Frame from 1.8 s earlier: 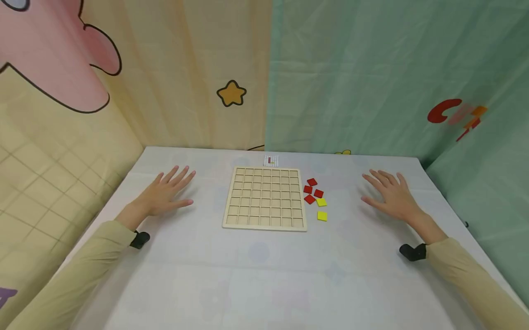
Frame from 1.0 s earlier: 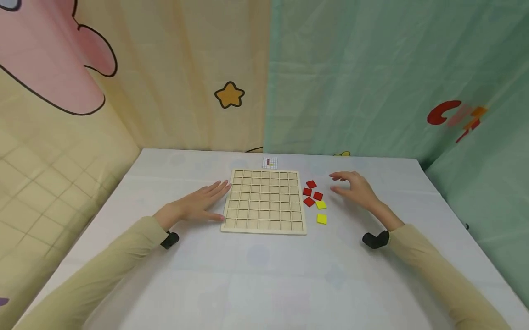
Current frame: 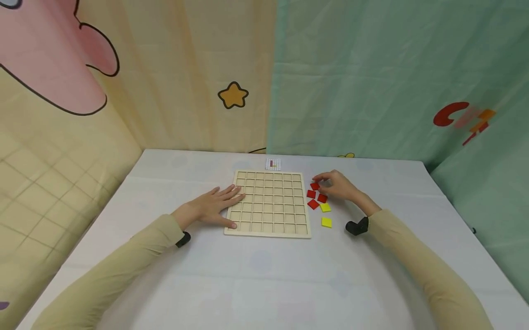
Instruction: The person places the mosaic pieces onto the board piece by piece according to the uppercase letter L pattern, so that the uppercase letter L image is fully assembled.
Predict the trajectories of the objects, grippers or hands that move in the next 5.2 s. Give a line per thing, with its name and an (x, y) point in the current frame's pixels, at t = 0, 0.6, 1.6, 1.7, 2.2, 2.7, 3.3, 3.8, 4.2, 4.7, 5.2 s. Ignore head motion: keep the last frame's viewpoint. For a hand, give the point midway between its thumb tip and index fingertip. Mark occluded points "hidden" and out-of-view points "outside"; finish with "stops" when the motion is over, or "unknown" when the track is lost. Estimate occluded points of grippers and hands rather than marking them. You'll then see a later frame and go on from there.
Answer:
red square tile: (315, 185) (316, 185) (285, 178) (281, 177) (266, 178) (260, 182) stops
right hand: (315, 185) (317, 188) (285, 179) (281, 179) (265, 179) (259, 182) (263, 179) (289, 176) (309, 182) (323, 194) (323, 197)

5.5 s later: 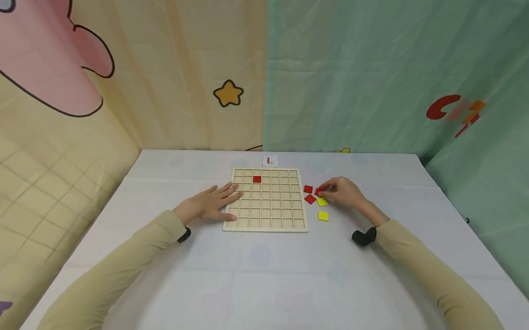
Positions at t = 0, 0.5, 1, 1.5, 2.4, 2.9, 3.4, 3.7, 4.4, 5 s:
red square tile: (319, 192) (319, 190) (320, 190) (319, 187) (290, 175) (268, 179) (257, 186) stops
right hand: (319, 193) (319, 192) (321, 192) (319, 189) (291, 177) (268, 180) (256, 186) (255, 187) (258, 186) (287, 178)

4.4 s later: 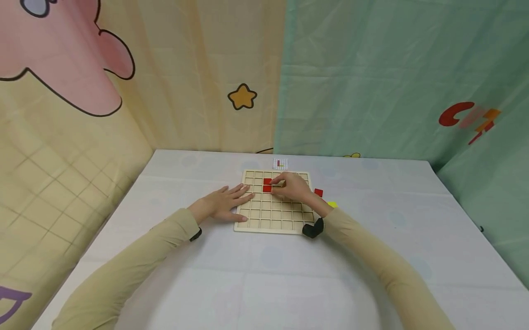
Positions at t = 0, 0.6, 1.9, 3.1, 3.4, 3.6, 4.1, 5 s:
red square tile: (318, 192) (318, 192) (318, 191) (318, 190) (309, 192) (302, 194) (284, 194) (267, 196)
right hand: (269, 188) (297, 180) (320, 191) (318, 192) (309, 194) (302, 196) (283, 196) (266, 196)

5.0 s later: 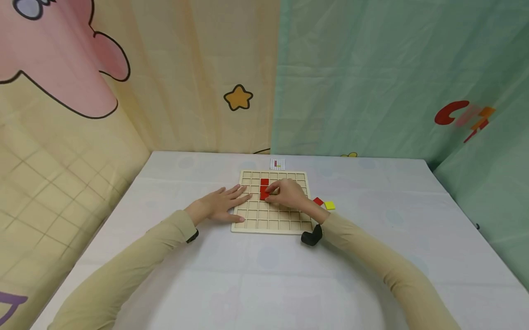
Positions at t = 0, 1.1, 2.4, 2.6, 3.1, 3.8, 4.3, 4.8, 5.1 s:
red square tile: (318, 201) hidden (317, 201) (318, 199) (318, 199) (315, 193) (301, 191) (283, 193) (275, 197)
right hand: (263, 197) (280, 189) (315, 201) (315, 200) (319, 201) (315, 196) (301, 193) (282, 196) (274, 198)

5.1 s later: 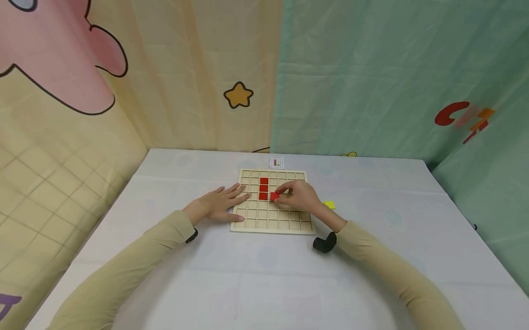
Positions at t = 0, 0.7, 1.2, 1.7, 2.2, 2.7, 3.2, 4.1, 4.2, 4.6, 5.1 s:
red square tile: (274, 196) (263, 204) stops
yellow square tile: (330, 204) (330, 204) (330, 204) (330, 204) (330, 204) (330, 204) (330, 205) (330, 203) (330, 203) (318, 198) (293, 198)
right hand: (274, 198) (262, 205) (262, 206) (271, 201) (302, 193) (324, 199) (331, 206) (331, 207) (330, 205) (318, 202) (293, 200)

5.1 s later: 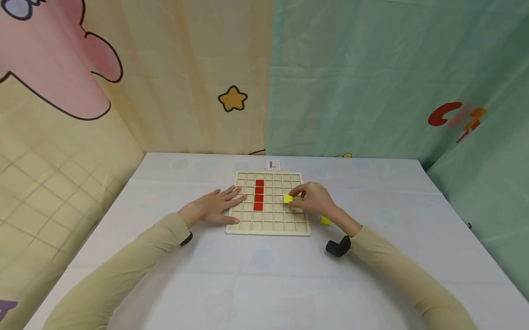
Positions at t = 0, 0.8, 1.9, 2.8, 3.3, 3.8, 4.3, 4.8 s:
yellow square tile: (288, 199) (269, 204) stops
yellow square tile: (326, 221) (326, 221) (326, 221) (326, 221) (326, 220) (325, 220) (318, 214) (304, 206)
right hand: (287, 201) (268, 206) (282, 200) (320, 211) (326, 223) (326, 223) (318, 216) (304, 209)

